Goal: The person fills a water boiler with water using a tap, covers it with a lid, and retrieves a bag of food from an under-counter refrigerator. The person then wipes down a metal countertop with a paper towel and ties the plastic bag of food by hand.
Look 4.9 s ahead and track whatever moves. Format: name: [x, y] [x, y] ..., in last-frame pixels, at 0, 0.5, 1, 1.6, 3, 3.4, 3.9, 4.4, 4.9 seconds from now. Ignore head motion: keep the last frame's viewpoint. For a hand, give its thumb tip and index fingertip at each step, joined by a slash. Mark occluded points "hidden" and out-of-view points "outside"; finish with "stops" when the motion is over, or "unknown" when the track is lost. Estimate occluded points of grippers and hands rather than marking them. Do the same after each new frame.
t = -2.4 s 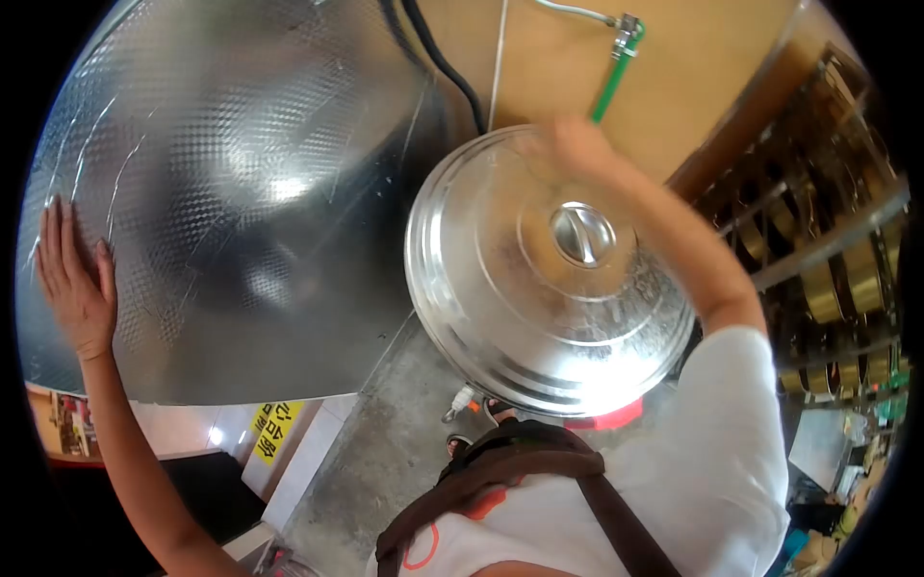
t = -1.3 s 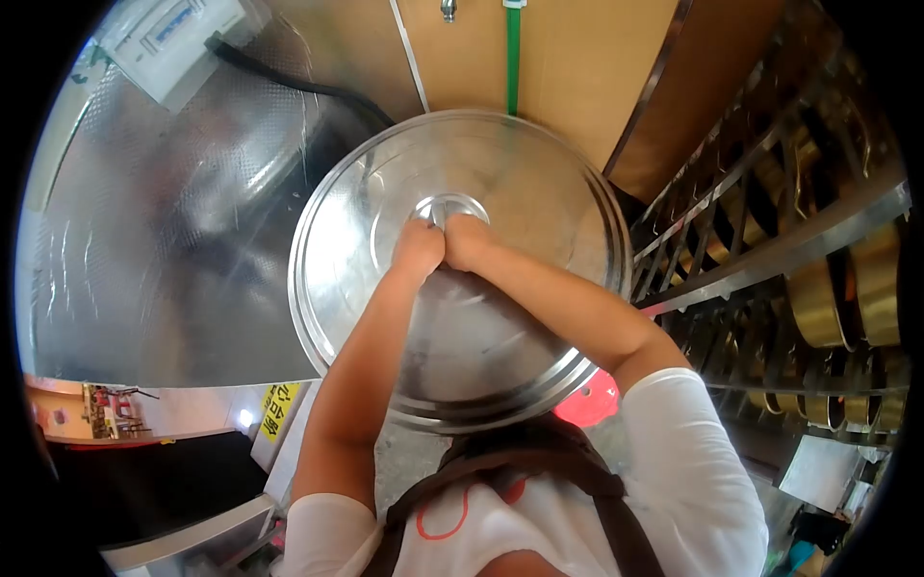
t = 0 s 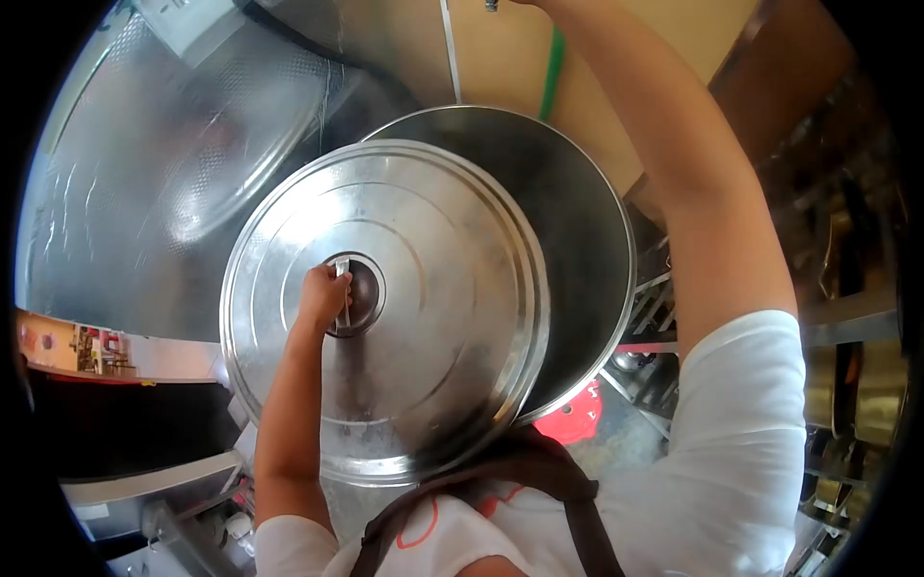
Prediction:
round steel boiler lid: hidden [381, 308] [380, 308] [314, 238] stops

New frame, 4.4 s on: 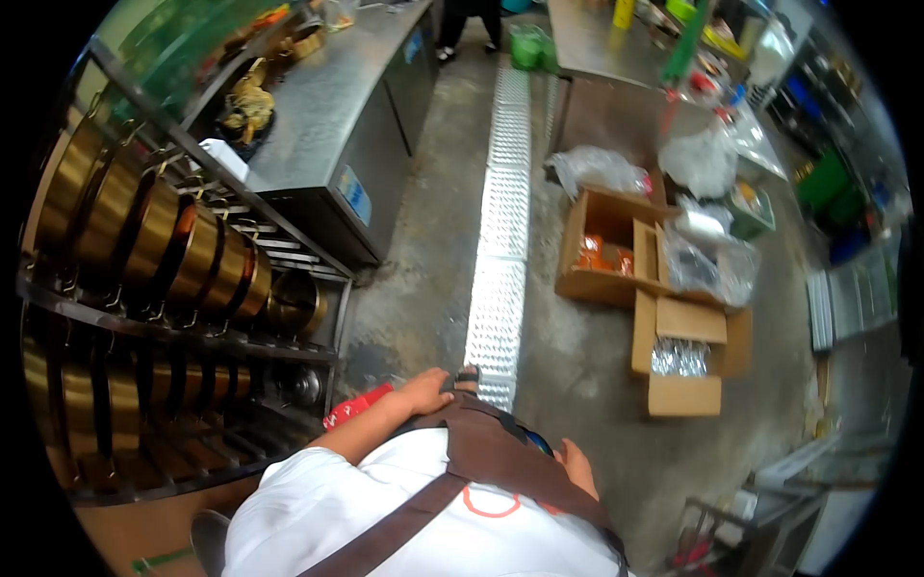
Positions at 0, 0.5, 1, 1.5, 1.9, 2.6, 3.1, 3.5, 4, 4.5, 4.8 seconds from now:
steel refrigerator door: [413, 79] [413, 79] [413, 79] [413, 79] [413, 79] [413, 79] [413, 79] [412, 82] [417, 80] [461, 67] [469, 57]
left hand: [451, 396]/[444, 372] [418, 305]/[411, 290] [467, 235]/[455, 228] [454, 186]/[438, 185] [417, 116]/[407, 119] [432, 69]/[416, 71] [394, 81]/[386, 95] [394, 78]/[388, 85] [438, 82]/[424, 89] [401, 47]/[389, 36] [400, 48]/[387, 35]
right hand: [555, 453]/[565, 439] [532, 347]/[540, 339] [578, 220]/[582, 217] [528, 147]/[529, 155] [490, 96]/[492, 102] [490, 46]/[495, 50] [493, 49]/[493, 52] [503, 52]/[504, 54] [497, 60]/[498, 62] [495, 40]/[501, 37] [460, 67]/[458, 62]

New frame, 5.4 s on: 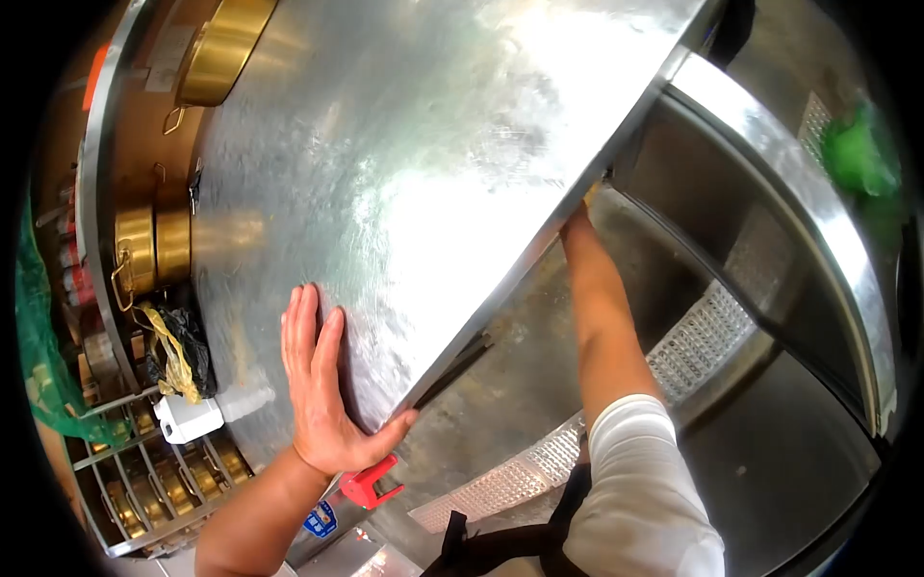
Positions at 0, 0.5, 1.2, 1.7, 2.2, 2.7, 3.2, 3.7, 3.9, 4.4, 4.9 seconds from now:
steel refrigerator door: [772, 231] [772, 231] [772, 231] [772, 231] [721, 243] [537, 270] [581, 205] stops
clear plastic bag of yellow food: [591, 192] [564, 242] hidden hidden hidden hidden hidden hidden hidden hidden hidden
left hand: [404, 407]/[337, 307] [406, 409]/[334, 310] [399, 422]/[317, 344] [402, 423]/[323, 348] [398, 416]/[325, 342] [373, 405]/[328, 332] [372, 403]/[307, 321] [347, 411]/[284, 327] [333, 405]/[272, 330] [320, 389]/[259, 327] [329, 394]/[268, 328]
right hand: [543, 206]/[546, 175] [541, 245]/[550, 239] unknown

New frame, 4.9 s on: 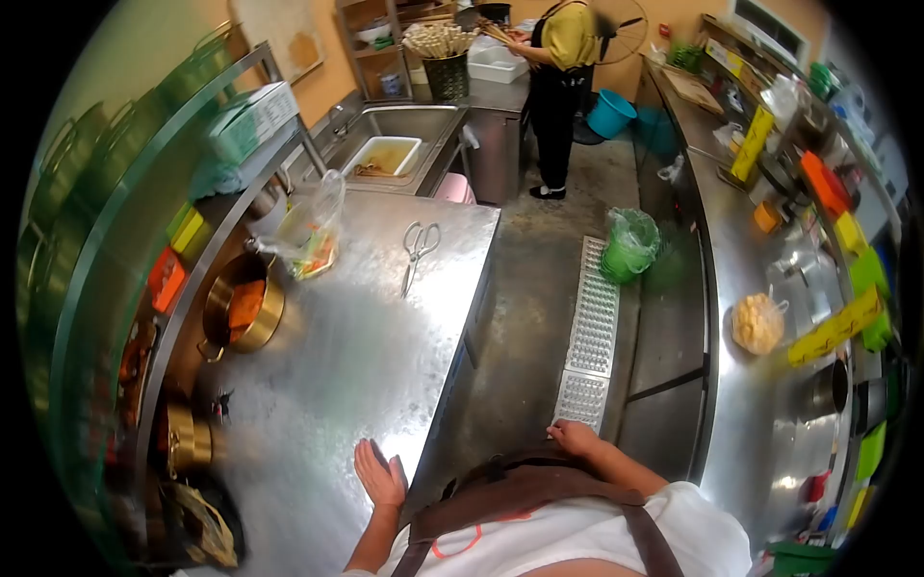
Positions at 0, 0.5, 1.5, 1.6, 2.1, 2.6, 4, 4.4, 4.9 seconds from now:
left hand: [395, 460]/[368, 443] [462, 371]/[437, 351] [526, 184]/[513, 176] [518, 165]/[505, 158] [495, 142]/[482, 139] [495, 124]/[481, 122] [580, 176]/[584, 178] [672, 218]/[679, 223] [756, 286]/[774, 285]
right hand: [547, 430]/[554, 433] [572, 380]/[576, 385] [592, 210]/[597, 221] [587, 185]/[591, 196] [553, 136]/[557, 144] [512, 61]/[508, 65] [678, 176]/[677, 182] [759, 316]/[766, 329] [797, 405]/[808, 429]

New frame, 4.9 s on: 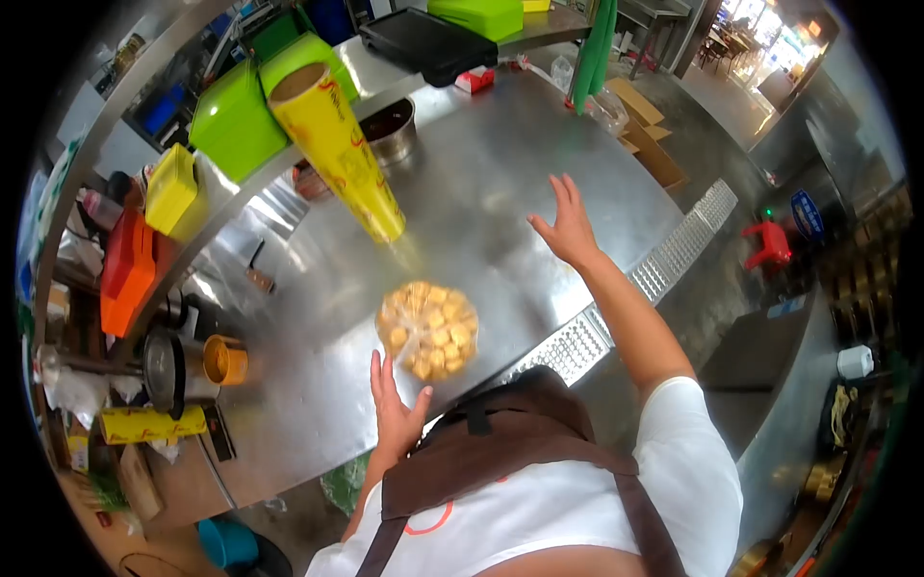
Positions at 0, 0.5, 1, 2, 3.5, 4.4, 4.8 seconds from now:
red tissue pack: [475, 79] hidden hidden [517, 267] [497, 287] [487, 341] [481, 355]
white paper towel: hidden hidden hidden [546, 251] [559, 259] [515, 215] [483, 258]
left hand: [424, 393]/[388, 358] [439, 313]/[375, 317] [476, 257]/[424, 245] [499, 246]/[517, 234] [478, 264]/[497, 250] [467, 328]/[482, 313] [455, 353]/[469, 334]
right hand: [534, 215]/[554, 176] [477, 100]/[481, 74] [460, 82]/[462, 68] [557, 237]/[537, 231] [568, 242]/[529, 214] [532, 195]/[522, 188] [482, 280]/[467, 258]

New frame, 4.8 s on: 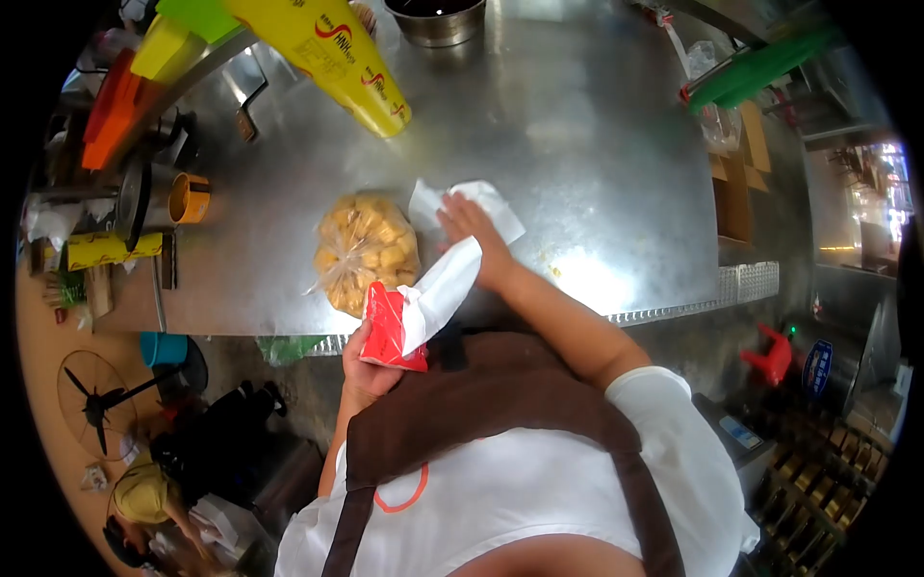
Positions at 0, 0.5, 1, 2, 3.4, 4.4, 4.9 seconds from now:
red tissue pack: [391, 329] [385, 317] [402, 299] [428, 289] [538, 210] [542, 212] [505, 239]
white paper towel: [468, 211] [499, 250] [524, 286] [674, 216] [655, 57] stops
left hand: [361, 318]/[394, 297] [349, 306]/[387, 283] [366, 278]/[406, 259] [392, 257]/[449, 237] [496, 189]/[522, 178] [504, 184]/[529, 184] [468, 208]/[501, 208]
right hand: [453, 234]/[450, 201] [462, 286]/[463, 248] [506, 320]/[524, 277] [632, 213]/[665, 200] [610, 22]/[616, 16] [548, 7]/[552, 0] [641, 60]/[651, 53]

